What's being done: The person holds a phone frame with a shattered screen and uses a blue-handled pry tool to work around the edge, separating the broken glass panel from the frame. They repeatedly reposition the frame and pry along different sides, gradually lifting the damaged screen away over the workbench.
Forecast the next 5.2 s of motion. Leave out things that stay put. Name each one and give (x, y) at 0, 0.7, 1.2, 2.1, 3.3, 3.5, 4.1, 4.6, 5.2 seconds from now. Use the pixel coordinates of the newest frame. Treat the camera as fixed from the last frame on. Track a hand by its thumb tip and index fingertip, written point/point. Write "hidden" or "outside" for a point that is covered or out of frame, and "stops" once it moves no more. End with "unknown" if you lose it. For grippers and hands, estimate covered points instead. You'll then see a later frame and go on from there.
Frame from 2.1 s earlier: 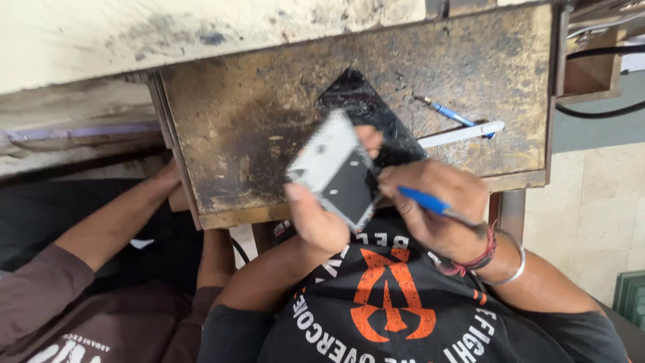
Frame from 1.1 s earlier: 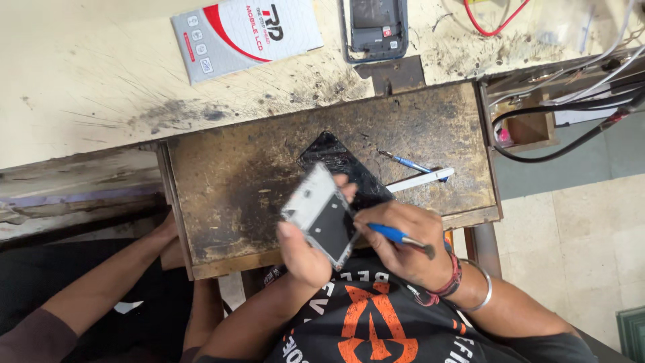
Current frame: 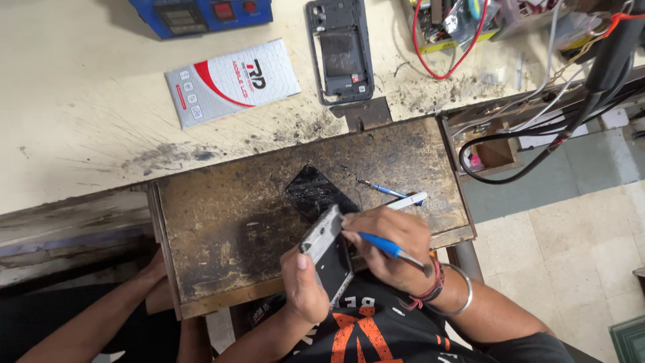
silver and black phone frame: (329, 254) (291, 232) (305, 232) (325, 238) (324, 245) (324, 246) (320, 245) (325, 243) (328, 239)
blue-handled pry tool with brush end: (384, 246) (387, 237) (376, 238) (398, 249) (377, 254) (379, 256) (381, 252) (384, 250) (395, 243)
left hand: (303, 253)/(335, 229) (242, 230)/(289, 189) (245, 233)/(276, 182) (288, 206)/(280, 201) (278, 219)/(273, 224) (277, 218)/(274, 228) (274, 219)/(274, 222) (292, 227)/(285, 228) (248, 221)/(242, 207)
right hand: (351, 229)/(353, 226) (358, 244)/(358, 244) (358, 249)/(347, 250) (379, 255)/(376, 241) (368, 259)/(363, 246) (370, 260)/(365, 247) (368, 257)/(367, 248) (369, 254)/(370, 247) (375, 249)/(374, 243)

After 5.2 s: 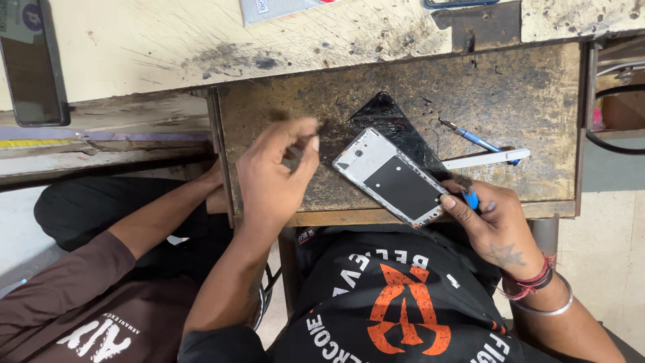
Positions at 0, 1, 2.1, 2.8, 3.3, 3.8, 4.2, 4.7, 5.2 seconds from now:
silver and black phone frame: (392, 178) (394, 196) (393, 194) (393, 195) (394, 195) (394, 194) (395, 193) (397, 190) (411, 203)
blue-handled pry tool with brush end: (471, 199) (472, 205) (473, 203) (477, 202) (477, 203) (476, 202) (476, 202) (475, 201) (516, 173)
left hand: (313, 144)/(308, 128) (344, 152)/(341, 139) (352, 140)/(354, 132) (356, 150)/(362, 141) (362, 153)/(366, 144) (362, 153)/(366, 143) (364, 149)/(367, 139) (364, 146)/(368, 135) (382, 186)/(409, 170)
right hand: (445, 201)/(445, 193) (446, 210)/(451, 211) (448, 209)/(439, 207) (452, 208)/(439, 207) (450, 210)/(441, 209) (450, 207)/(441, 206) (449, 207)/(440, 205) (450, 208)/(443, 203) (484, 179)/(473, 174)

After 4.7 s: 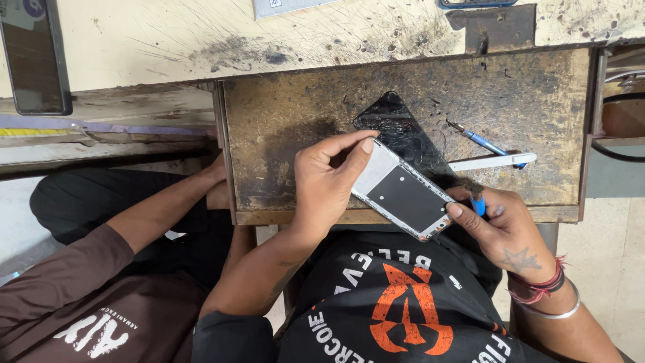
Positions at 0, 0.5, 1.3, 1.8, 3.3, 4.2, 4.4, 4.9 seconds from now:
silver and black phone frame: (401, 191) (415, 204) (432, 182) (445, 184) (447, 187) (447, 185) (446, 181) (439, 188)
blue-handled pry tool with brush end: (478, 204) (520, 176) (474, 199) (465, 213) (466, 228) (465, 224) (475, 229) (510, 197)
left hand: (369, 145)/(374, 134) (387, 186)/(413, 171) (412, 210)/(420, 163) (419, 219)/(430, 168) (419, 216)/(428, 170) (419, 218)/(429, 169) (422, 215)/(426, 167) (418, 217)/(424, 173)
right hand: (453, 210)/(445, 205) (488, 181)/(477, 177) (419, 206)/(428, 193) (410, 208)/(423, 198) (408, 208)/(426, 202) (406, 214)/(423, 205) (419, 201)/(438, 201) (454, 182)/(470, 179)

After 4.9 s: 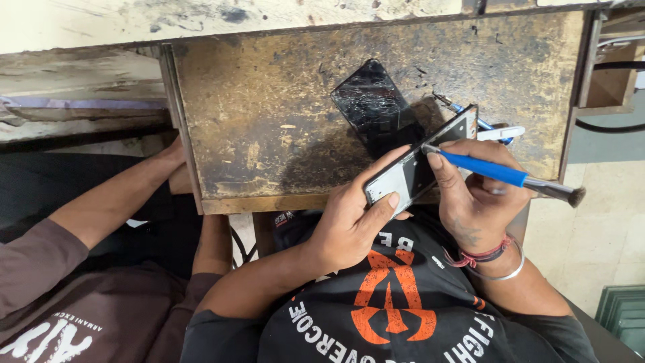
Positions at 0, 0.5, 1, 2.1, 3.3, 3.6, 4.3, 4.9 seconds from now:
silver and black phone frame: (420, 163) (415, 165) (414, 161) (417, 148) (420, 146) (418, 141) (414, 153) (404, 162)
blue-handled pry tool with brush end: (491, 170) (511, 151) (532, 121) (462, 173) (434, 185) (429, 194) (565, 112) (550, 134)
left hand: (398, 195)/(404, 147) (394, 196)/(400, 150) (388, 195)/(394, 150) (386, 191)/(389, 149) (385, 188)/(390, 145) (387, 185)/(392, 142) (379, 192)/(383, 149) (360, 194)/(365, 148)
right hand: (434, 156)/(451, 152) (445, 139)/(464, 135) (466, 113)/(481, 116) (415, 166)/(422, 162) (396, 186)/(401, 179) (392, 178)/(400, 173) (499, 103)/(519, 97) (493, 144)/(497, 136)

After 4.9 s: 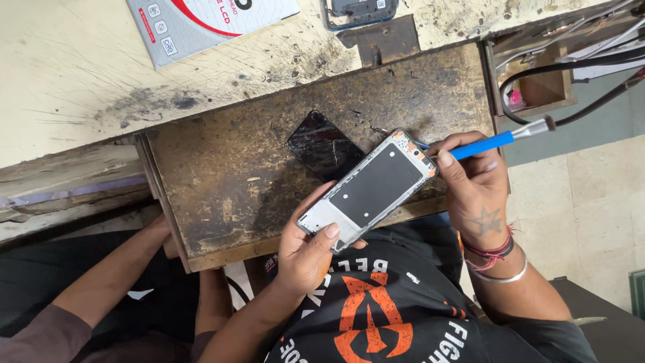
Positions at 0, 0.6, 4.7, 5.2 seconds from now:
blue-handled pry tool with brush end: (486, 144) (449, 105) (460, 102) (460, 102)
right hand: (441, 161)/(444, 154) (439, 124)/(466, 121) (640, 38)/outside (449, 177)/(460, 168)

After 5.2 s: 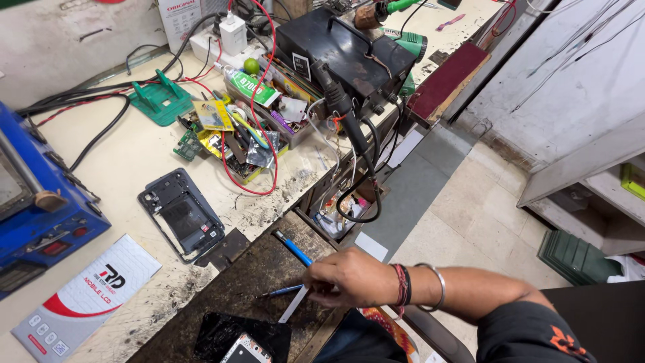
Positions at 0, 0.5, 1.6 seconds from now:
metal tweezers: (322, 292) (328, 306) (289, 295)
right hand: (317, 300)/(318, 290) (323, 324)/(318, 313) (255, 324)/(257, 313)

